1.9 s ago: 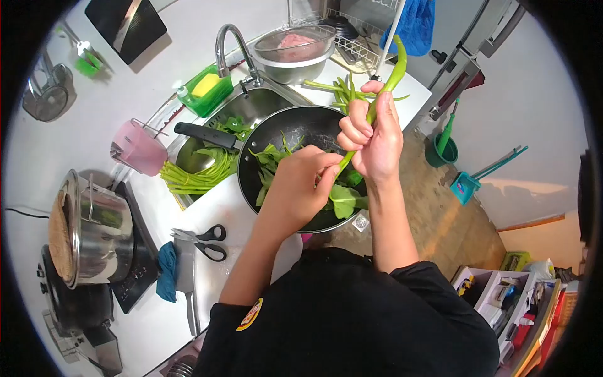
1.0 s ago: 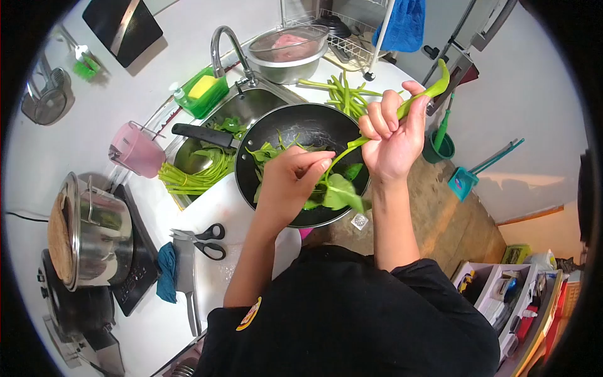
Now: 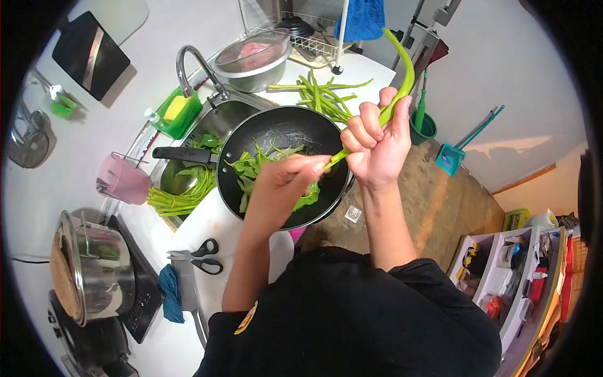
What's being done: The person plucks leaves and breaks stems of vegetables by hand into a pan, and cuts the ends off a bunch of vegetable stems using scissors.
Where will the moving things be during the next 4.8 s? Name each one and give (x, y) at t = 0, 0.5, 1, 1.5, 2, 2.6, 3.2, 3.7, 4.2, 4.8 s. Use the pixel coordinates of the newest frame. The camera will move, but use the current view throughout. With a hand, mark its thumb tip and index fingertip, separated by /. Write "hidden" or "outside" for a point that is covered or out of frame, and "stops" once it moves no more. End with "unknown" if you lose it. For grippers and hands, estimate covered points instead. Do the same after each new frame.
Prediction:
water spinach stalk: (388, 111) (397, 99) (329, 91) (392, 84) (345, 58) (328, 95) hidden hidden hidden hidden
water spinach stalk: hidden hidden hidden hidden hidden hidden (108, 213) (181, 168) (262, 147) (314, 158)
left hand: (319, 170)/(326, 163) (335, 175)/(339, 165) (333, 199)/(341, 193) (326, 164)/(330, 161) (249, 169)/(244, 158) (168, 213)/(148, 215) (70, 185)/(65, 184) (129, 172)/(123, 162) (204, 250)/(203, 241) (267, 196)/(267, 185)
right hand: (410, 100)/(390, 104) (412, 98)/(393, 97) (362, 105)/(345, 122) (406, 89)/(379, 89) (359, 74)/(358, 78) (336, 88)/(336, 83) (251, 134)/(243, 120) (194, 216)/(198, 210) (263, 119)/(254, 143) (335, 123)/(314, 140)

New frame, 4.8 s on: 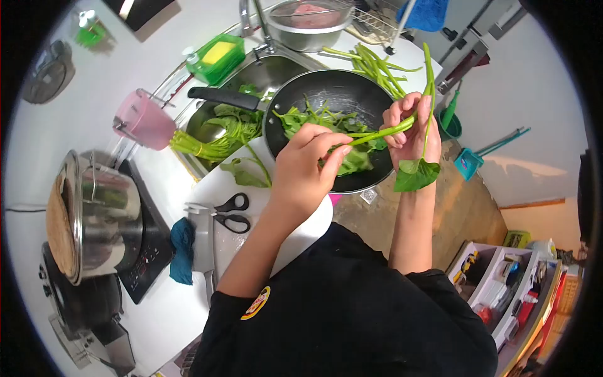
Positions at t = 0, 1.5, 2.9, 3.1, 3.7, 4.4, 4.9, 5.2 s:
water spinach stalk: (407, 123) (468, 94) (441, 90) (433, 89) (448, 90) (459, 85) (452, 81) (428, 78)
left hand: (346, 150)/(348, 138) (294, 104)/(294, 96) (384, 118)/(384, 116) (385, 131)/(386, 125) (361, 103)/(364, 103) (391, 118)/(391, 112) (342, 84)/(349, 85) (397, 115)/(394, 113)
right hand: (431, 96)/(407, 106) (484, 86)/(471, 91) (438, 93)/(425, 105) (431, 92)/(417, 100) (440, 87)/(435, 87) (454, 86)/(446, 85) (445, 91)/(424, 78) (422, 93)/(403, 73)

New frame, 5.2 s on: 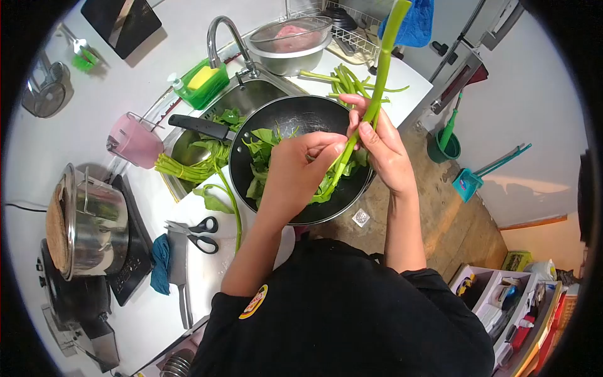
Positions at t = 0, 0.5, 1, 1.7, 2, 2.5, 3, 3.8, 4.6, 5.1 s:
water spinach stalk: (375, 102) (376, 103) (391, 108) (383, 126) (396, 115) (372, 124) (407, 54) hidden hidden hidden
water spinach stalk: (235, 205) (235, 205) (235, 205) (235, 205) (235, 205) (235, 205) (235, 205) (192, 224) (216, 117) (333, 121)
left hand: (338, 148)/(340, 144) (322, 135)/(327, 134) (320, 136)/(316, 125) (321, 127)/(325, 128) (287, 124)/(287, 116) (335, 146)/(330, 134) (295, 157)/(285, 141) (222, 218)/(220, 217) (173, 162)/(183, 156) (307, 170)/(310, 163)
right hand: (362, 121)/(345, 99) (361, 118)/(345, 120) (379, 104)/(359, 105) (355, 119)/(330, 120) (375, 110)/(347, 100) (343, 119)/(320, 107) (390, 54)/(391, 54) (261, 117)/(253, 104) (330, 89)/(318, 91) (406, 118)/(395, 114)

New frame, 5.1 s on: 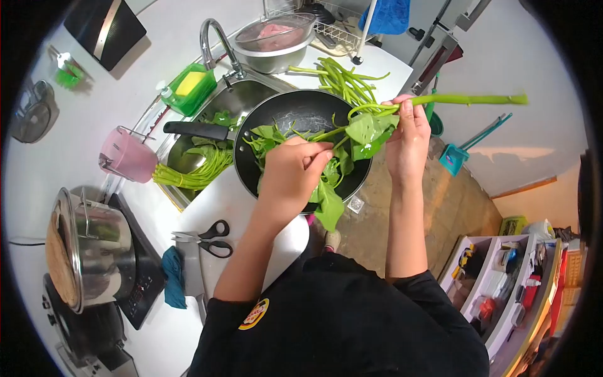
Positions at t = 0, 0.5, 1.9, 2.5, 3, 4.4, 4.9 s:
water spinach stalk: (400, 104) (410, 105) (401, 89) (405, 91) (411, 91) (278, 122) (347, 74)
left hand: (326, 156)/(327, 150) (277, 120)/(279, 114) (329, 125)/(330, 115) (342, 111)/(347, 111) (326, 122)/(323, 113) (318, 155)/(321, 153) (267, 166)/(267, 159)
right hand: (408, 101)/(397, 99) (423, 102)/(413, 99) (399, 91)/(385, 86) (398, 89)/(383, 87) (394, 88)/(381, 85) (318, 137)/(318, 129) (363, 81)/(355, 80)

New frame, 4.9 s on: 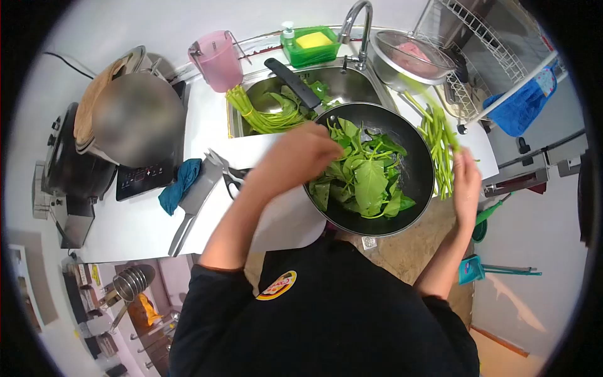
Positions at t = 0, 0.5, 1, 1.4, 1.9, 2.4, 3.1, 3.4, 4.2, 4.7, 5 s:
bunch of water spinach: (267, 118) (269, 117) (262, 100) (252, 113) (249, 114) (240, 108) (253, 110) (258, 112) (250, 116) (253, 118) (262, 117)
black-handled scissors: (229, 172) (229, 172) (229, 172) (226, 172) (236, 174) (250, 161) (244, 139) (252, 140) (250, 172) (252, 174) (258, 199)
left hand: (334, 160)/(337, 154) (238, 100)/(209, 94) (232, 74)/(214, 65) (210, 90)/(197, 87) (207, 92)/(199, 87) (197, 78)/(193, 73) (221, 86)/(213, 73) (227, 91)/(218, 79) (214, 134)/(196, 117) (217, 136)/(200, 120) (233, 142)/(217, 126)
right hand: (459, 153)/(453, 147) (449, 143)/(454, 141) (427, 117)/(427, 111) (235, 196)/(236, 186) (249, 188)/(253, 180) (247, 183)/(255, 186) (240, 149)/(250, 175) (249, 152)/(260, 176) (248, 189)/(277, 212) (260, 191)/(276, 203) (261, 215)/(275, 198)

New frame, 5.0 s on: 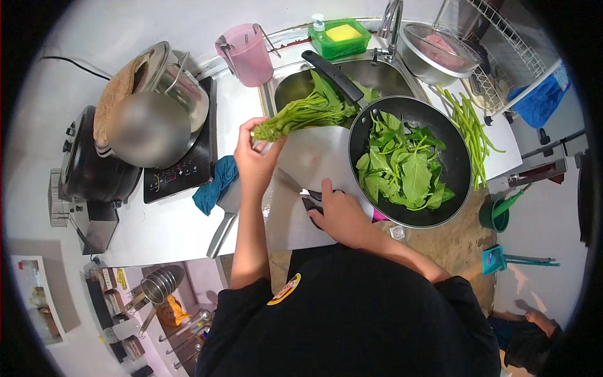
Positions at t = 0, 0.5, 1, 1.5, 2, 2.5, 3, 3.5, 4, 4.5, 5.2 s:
bunch of water spinach: (306, 111) (301, 108) (321, 112) stops
handful of water spinach stalks: hidden hidden (461, 104) (494, 128) (515, 160) (515, 157) (516, 158) (519, 169) (512, 165) (505, 159) (521, 166)
left hand: (283, 137)/(265, 121) (274, 126)/(257, 109) (273, 92)/(261, 76) (465, 145)/(464, 129) (460, 186)/(457, 183) (455, 164)/(454, 163) (461, 174)/(460, 172) (408, 93)/(412, 93) (461, 158)/(460, 150) (458, 151)/(459, 144) (452, 153)/(454, 143)
right hand: (315, 211)/(327, 193) (303, 124)/(298, 113) (547, 108)/(541, 82) (540, 142)/(534, 114) (528, 156)/(522, 149) (531, 159)/(526, 149) (534, 161)/(528, 151) (527, 169)/(523, 160) (514, 159)/(512, 150) (506, 154)/(504, 147) (529, 167)/(525, 158)

